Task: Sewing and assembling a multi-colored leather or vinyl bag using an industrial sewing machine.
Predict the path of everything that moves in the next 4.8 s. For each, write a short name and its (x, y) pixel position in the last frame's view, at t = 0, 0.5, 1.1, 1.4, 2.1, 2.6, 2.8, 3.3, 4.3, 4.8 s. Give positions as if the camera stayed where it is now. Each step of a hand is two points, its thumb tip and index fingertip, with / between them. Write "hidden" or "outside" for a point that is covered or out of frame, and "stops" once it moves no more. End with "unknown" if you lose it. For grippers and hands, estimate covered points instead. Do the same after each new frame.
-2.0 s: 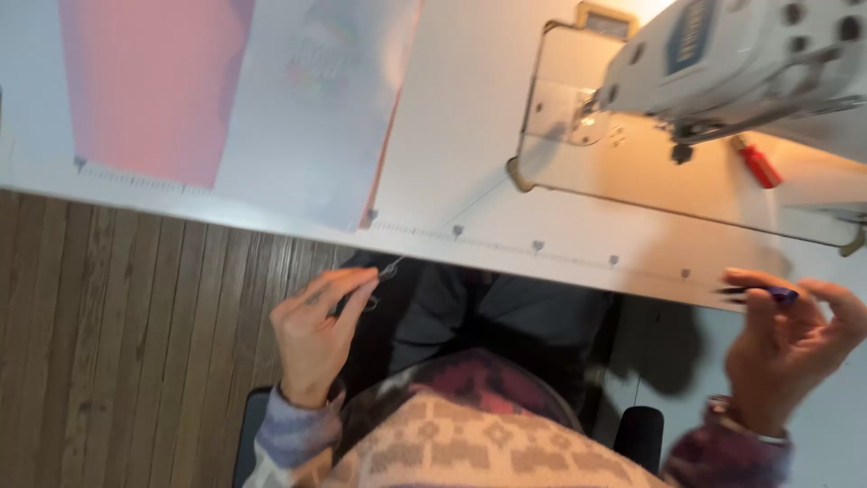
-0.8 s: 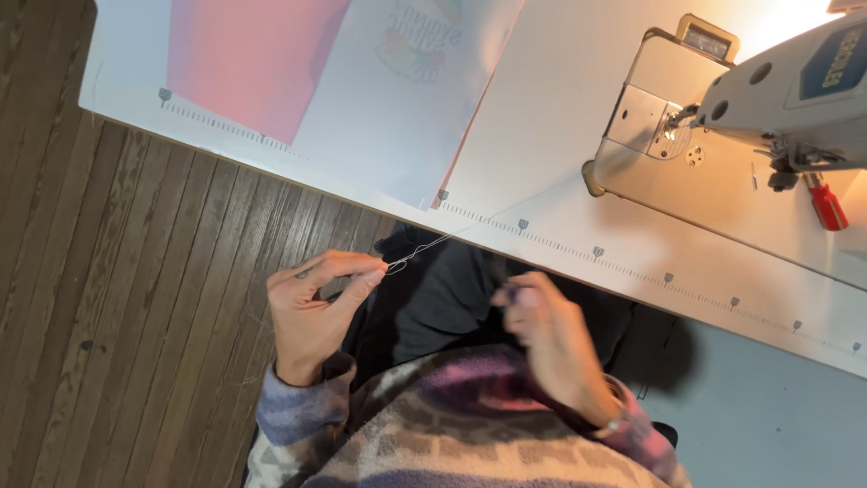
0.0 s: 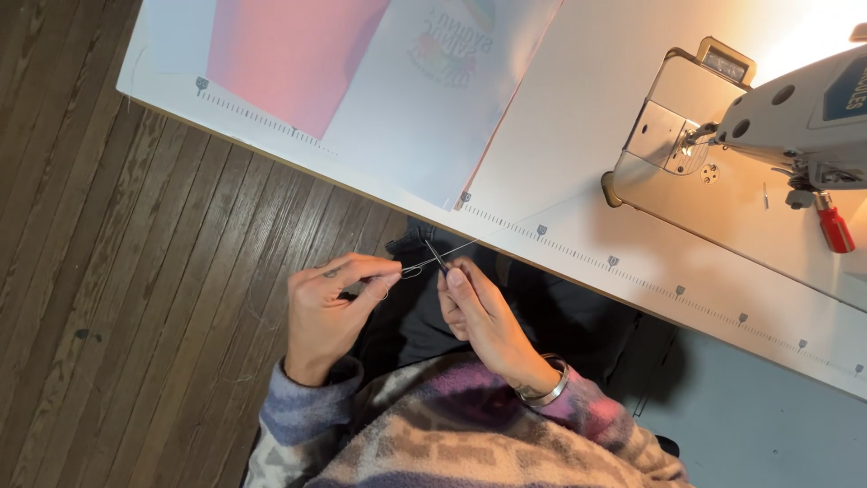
blue thread snips: (442, 263) (449, 259) (457, 260) (455, 262) (451, 265) (538, 326) (654, 355) (790, 405) outside outside
black, pink and white vinyl bag: (352, 75) (352, 75) (352, 75) (352, 75) (352, 75) (352, 75) (352, 75) outside (359, 96) (359, 94)
left hand: (393, 276)/(395, 264) (404, 272)/(405, 256) (400, 270)/(402, 257) (396, 269)/(400, 257) (390, 265)/(391, 254) (175, 279)/(141, 260) (433, 261)/(429, 239) (578, 141)/(581, 70) (429, 297)/(411, 208) outside
right hand: (455, 271)/(443, 291) (457, 268)/(447, 288) (461, 268)/(452, 291) (462, 272)/(450, 291) (458, 271)/(449, 294) (522, 326)/(511, 341) (616, 354)/(603, 362) (757, 397)/(730, 394) (674, 334)/(699, 334) (488, 404)/(513, 370)

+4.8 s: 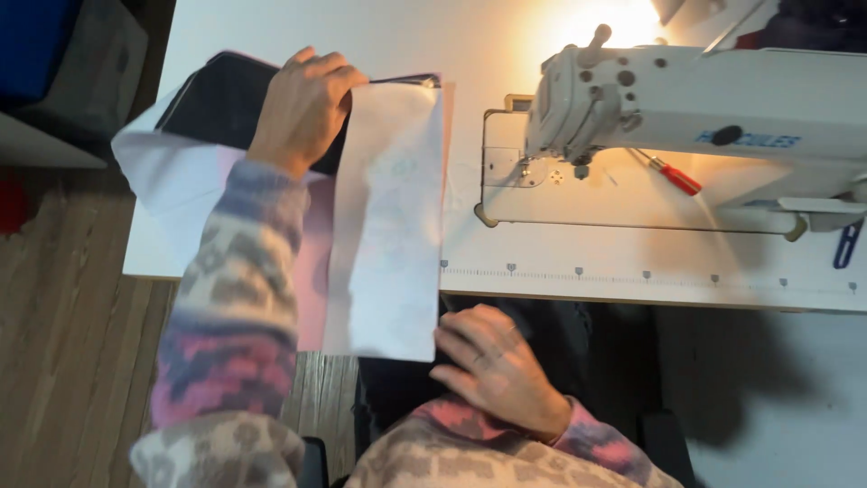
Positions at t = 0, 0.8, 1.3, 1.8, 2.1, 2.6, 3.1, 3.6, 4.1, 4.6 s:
blue thread snips: (848, 243) (848, 243) (802, 270) (766, 292) (533, 226) (411, 128) (408, 127) (413, 130) (416, 135) (527, 218)
black, pink and white vinyl bag: (298, 203) (283, 252) (271, 192) (292, 228) (289, 234) (285, 205) (281, 204) (279, 203) (278, 204) (273, 228)
red-handled screwdriver: (676, 176) (648, 190) (614, 204) stops
left hand: (352, 89)/(364, 84) (409, 302)/(400, 254) (380, 273)/(386, 226) (425, 200)/(424, 148) (439, 193)/(422, 176) (434, 174)/(413, 167) (428, 171)/(409, 164) (429, 171)/(409, 163) (429, 172)/(416, 165) (359, 193)/(304, 169)
right hand: (434, 378)/(436, 337) (660, 216)/(663, 199) (810, 283)/(813, 288) (793, 304)/(770, 308) (530, 262)/(539, 258) (455, 178)/(461, 209) (454, 176)/(462, 209) (456, 178)/(464, 209) (461, 180)/(465, 206) (562, 253)/(547, 262)

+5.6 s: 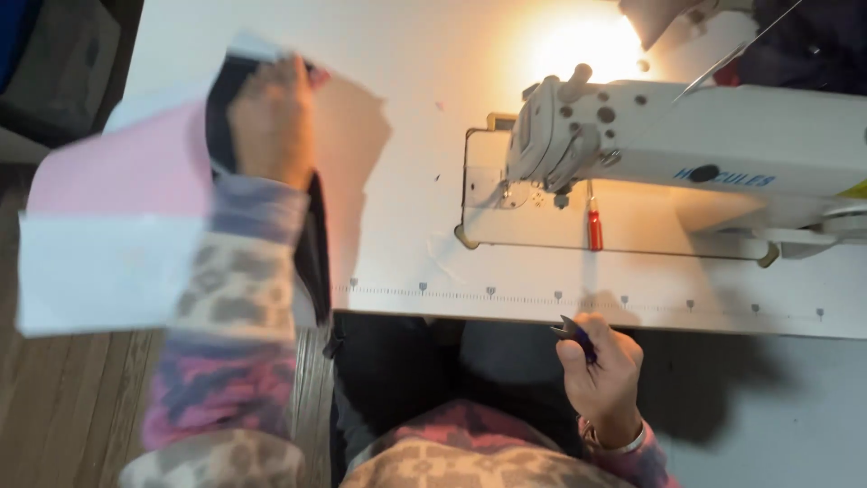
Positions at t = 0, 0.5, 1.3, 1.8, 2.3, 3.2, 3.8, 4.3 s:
blue thread snips: (574, 336) (572, 332) (458, 326) (404, 321) (398, 313) (399, 312) (407, 321) (426, 336)
black, pink and white vinyl bag: (183, 197) (297, 71) (299, 216) (277, 230) (271, 233) (263, 236) (262, 242) (270, 248)
left hand: (318, 76)/(314, 74) (158, 90)/(184, 82) (310, 287)/(304, 259) (315, 287)/(317, 270) (315, 290)/(317, 275) (316, 294)/(318, 276) (318, 297)/(321, 282) (330, 309)/(336, 290)
right hand: (558, 334)/(569, 325) (560, 329)/(562, 327) (446, 338)/(477, 298) (414, 325)/(435, 279) (412, 318)/(435, 273) (417, 315)/(435, 274) (419, 317)/(445, 284) (437, 345)/(452, 297)

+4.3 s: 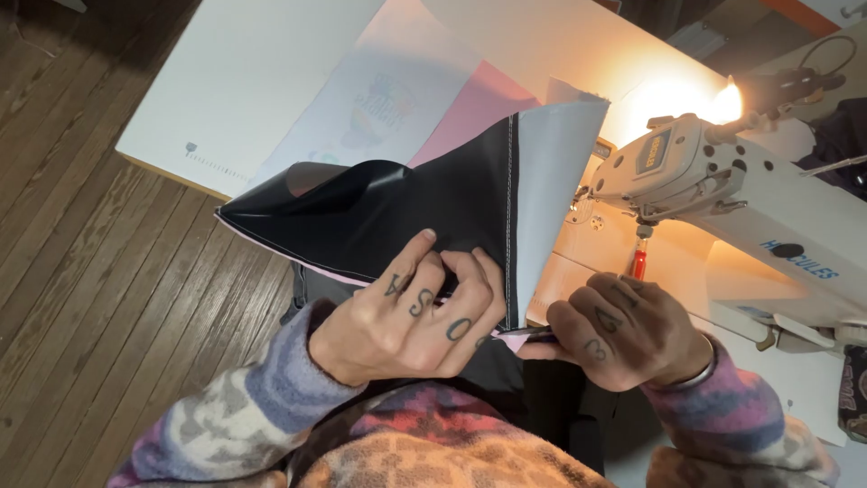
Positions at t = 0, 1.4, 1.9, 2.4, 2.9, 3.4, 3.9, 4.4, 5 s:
blue thread snips: (534, 333) (557, 346) (555, 342) (557, 341) (551, 350) (684, 312) (720, 316) stops
black, pink and white vinyl bag: (420, 183) (434, 176) (434, 175) (434, 178) (435, 179) (171, 202) outside outside outside
left hand: (462, 271)/(470, 253) (499, 275)/(492, 260) (507, 279)/(491, 269) (509, 286)/(497, 273) (510, 293)/(503, 271) (450, 281)/(451, 267) (324, 462)/(325, 433) outside unknown
right hand: (520, 343)/(562, 303) (542, 346)/(604, 331) (542, 338)/(608, 327) (545, 337)/(602, 324) (551, 362)/(610, 342) (668, 314)/(694, 314) (610, 320)/(648, 295) outside outside

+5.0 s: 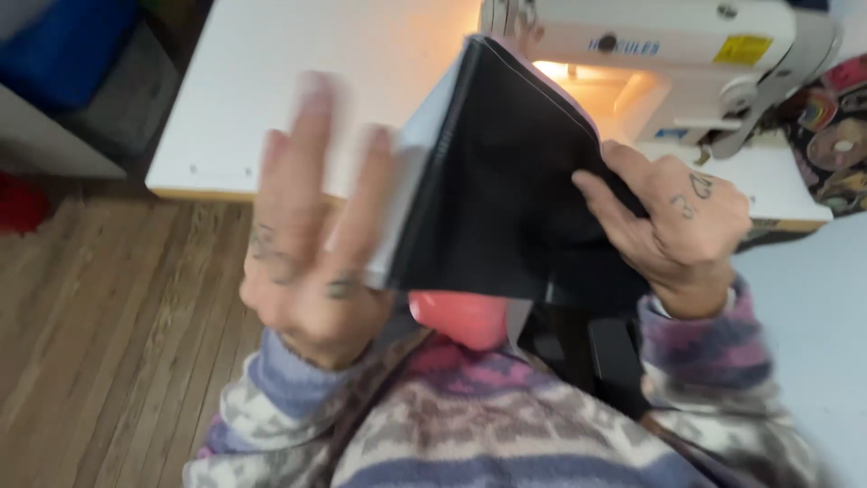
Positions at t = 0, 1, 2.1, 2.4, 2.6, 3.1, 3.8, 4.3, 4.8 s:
black, pink and white vinyl bag: (508, 197) (572, 226) (567, 328) (556, 330) (556, 322) (559, 324) (539, 300) (527, 277) (517, 238)
left hand: (350, 185)/(377, 124) (417, 272)/(443, 226) (518, 286)/(518, 261) (498, 276)/(502, 260) (476, 266)/(476, 254) (485, 278)/(471, 259) (476, 271)/(482, 256) (456, 238)/(473, 225) (441, 205)/(452, 181)
right hand: (580, 172)/(612, 147) (434, 239)/(438, 217) (482, 245)/(486, 234) (482, 248)/(485, 238) (482, 249)/(487, 241) (478, 254)/(483, 248) (476, 255)/(481, 251) (447, 238)/(454, 235) (442, 240)/(452, 240)

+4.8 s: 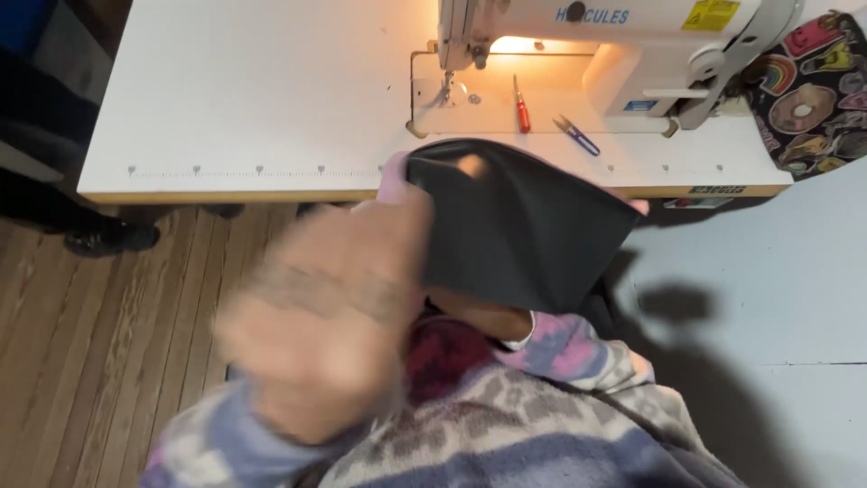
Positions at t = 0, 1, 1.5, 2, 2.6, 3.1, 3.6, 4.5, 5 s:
black, pink and white vinyl bag: (488, 230) (373, 242) (351, 192) (422, 205) (470, 255) (465, 268) (460, 276) (454, 244) (452, 265)
left hand: (391, 208)/(399, 181) (257, 93)/(257, 22) (322, 41)/(279, 27) (295, 101)/(302, 63) (365, 190)/(384, 155) (433, 252)/(427, 215) (412, 243)/(373, 241) (427, 273)/(402, 234) (456, 299)/(458, 251)
right hand: (413, 235)/(423, 234) (340, 367)/(335, 361) (379, 201)/(376, 152) (451, 227)/(512, 197) (468, 212)/(519, 179) (470, 199)/(492, 182) (486, 194)/(499, 183) (539, 192)/(536, 197) (486, 228)/(497, 176)

